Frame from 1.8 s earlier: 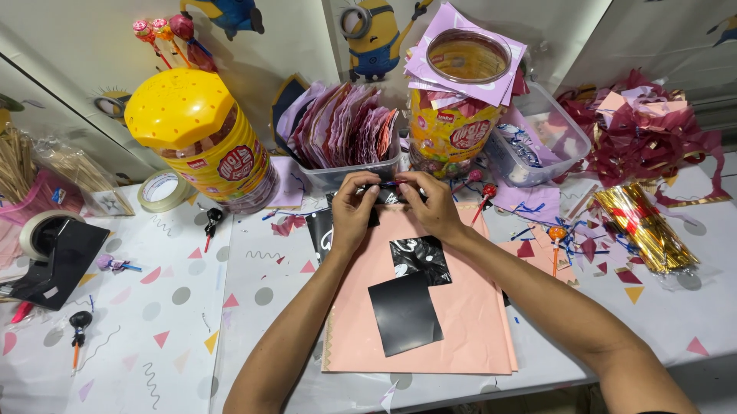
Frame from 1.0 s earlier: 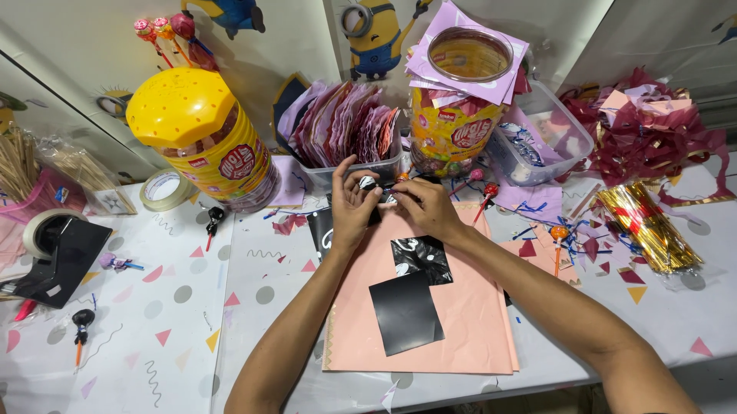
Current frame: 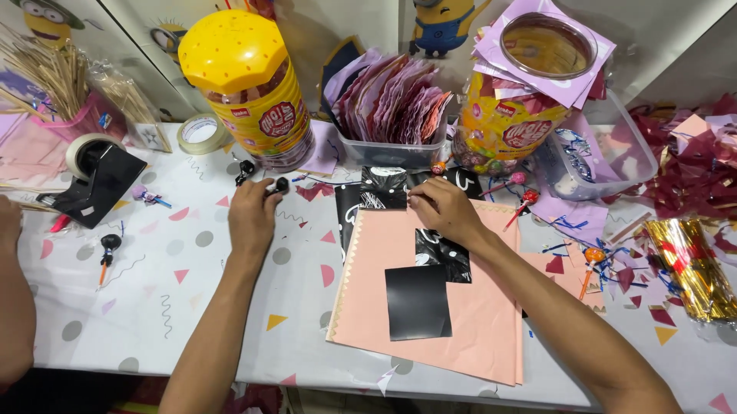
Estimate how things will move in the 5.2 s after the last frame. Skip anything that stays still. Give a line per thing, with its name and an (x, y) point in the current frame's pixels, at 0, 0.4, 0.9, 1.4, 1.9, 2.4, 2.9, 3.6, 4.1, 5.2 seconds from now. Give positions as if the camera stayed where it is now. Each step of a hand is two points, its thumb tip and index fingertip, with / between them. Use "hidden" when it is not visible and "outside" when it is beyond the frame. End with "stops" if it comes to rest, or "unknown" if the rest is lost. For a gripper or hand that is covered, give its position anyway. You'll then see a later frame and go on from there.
black-wrapped lollipop with purple stick: (279, 186) (258, 173) (236, 194) stops
black-wrapped lollipop with orange stick: (108, 252) (108, 252) (108, 252) (182, 196) (203, 191) (210, 196) stops
pink paper sheets: (431, 292) (431, 292) (431, 292) (431, 292) (431, 292) (431, 292) (431, 292) (431, 292) (434, 275) (413, 299)
black wrapper square with white print: (383, 187) (383, 187) (383, 187) (383, 187) (383, 187) (387, 188) (411, 182) (392, 174) (403, 173) (391, 175)
left hand: (279, 193)/(271, 183) (259, 184)/(251, 164) (199, 201)/(176, 179) (190, 198)/(192, 186) (231, 180)/(206, 169) (387, 225)/(395, 196) (390, 183)/(397, 180) (376, 172)/(378, 168) (388, 172)/(390, 167) (374, 174)/(373, 171)
right hand: (413, 196)/(410, 195) (411, 196)/(410, 197) (410, 198)/(409, 196) (412, 198)/(410, 197) (411, 199)/(410, 198) (416, 201)/(415, 193) (427, 204)/(423, 177) (431, 202)/(430, 191) (423, 209)/(415, 197) (454, 233)/(464, 222)

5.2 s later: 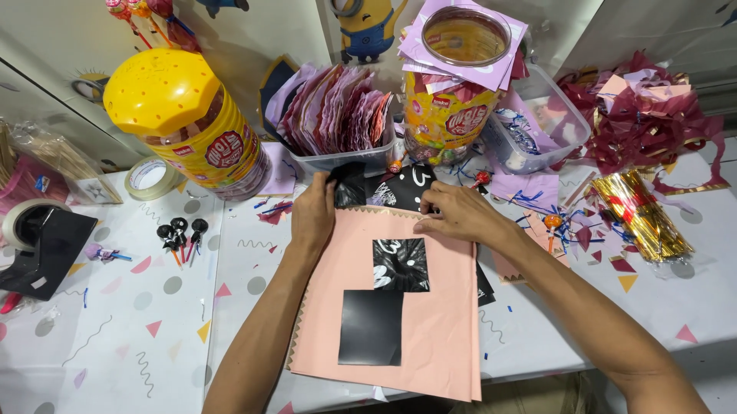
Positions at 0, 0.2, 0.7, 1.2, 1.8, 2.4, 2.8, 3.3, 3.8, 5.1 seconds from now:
pink paper sheets: (391, 299) (380, 286) (391, 261) stops
plain black wrapper square: (371, 328) (371, 328) (371, 328) (371, 328) (371, 328) (367, 285) (367, 221) stops
black wrapper square with white print: (348, 182) (321, 175) (306, 175) (365, 184) (321, 179) (325, 181) (328, 175) (365, 181) (368, 176) (362, 182)
pink lollipop: hidden hidden hidden hidden hidden hidden (396, 166) (369, 177) (366, 188) (368, 188)
left hand: (331, 184)/(330, 182) (306, 174)/(303, 172) (294, 174)/(290, 171) (351, 181)/(356, 179) (310, 181)/(315, 181) (313, 181)/(316, 181) (323, 181)/(315, 180) (356, 189)/(348, 182) (351, 184)/(350, 171) (362, 189)/(352, 169)
right hand: (418, 227)/(426, 213) (428, 213)/(439, 204) (438, 190)/(433, 183) (417, 205)/(414, 197) (387, 240)/(381, 220) (386, 255)/(385, 243) (409, 151)/(398, 159) (387, 176)/(385, 182) (377, 196)/(378, 193) (381, 191)/(381, 190)

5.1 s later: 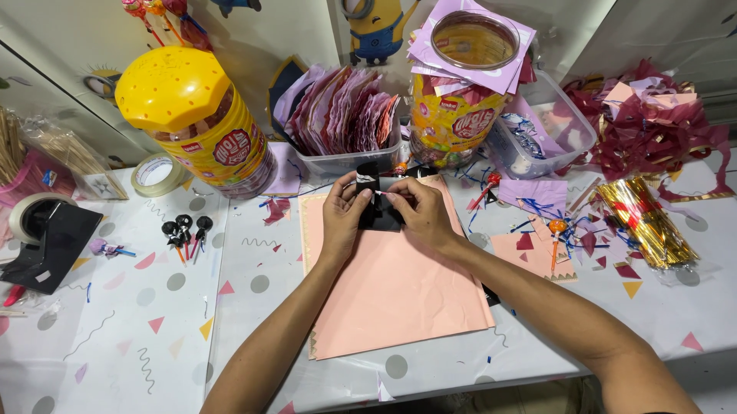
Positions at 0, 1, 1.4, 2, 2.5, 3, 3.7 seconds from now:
black wrapper square with white print: (368, 184) (362, 186) (367, 186) (375, 188) (378, 189) (388, 185) (386, 205)
pink lollipop: (374, 191) (371, 191) (374, 191) (378, 192) (379, 194) (388, 192) (387, 207)
left hand: (368, 191)/(358, 171) (371, 190)/(358, 182) (375, 192)/(360, 185) (384, 200)/(370, 188) (387, 202)/(363, 179) (379, 199)/(379, 180) (397, 215)/(397, 191)
right hand: (387, 194)/(387, 193) (391, 189)/(391, 186) (390, 197)/(387, 189) (387, 197)/(383, 193) (387, 197)/(385, 198) (395, 190)/(392, 189) (391, 207)/(396, 212)

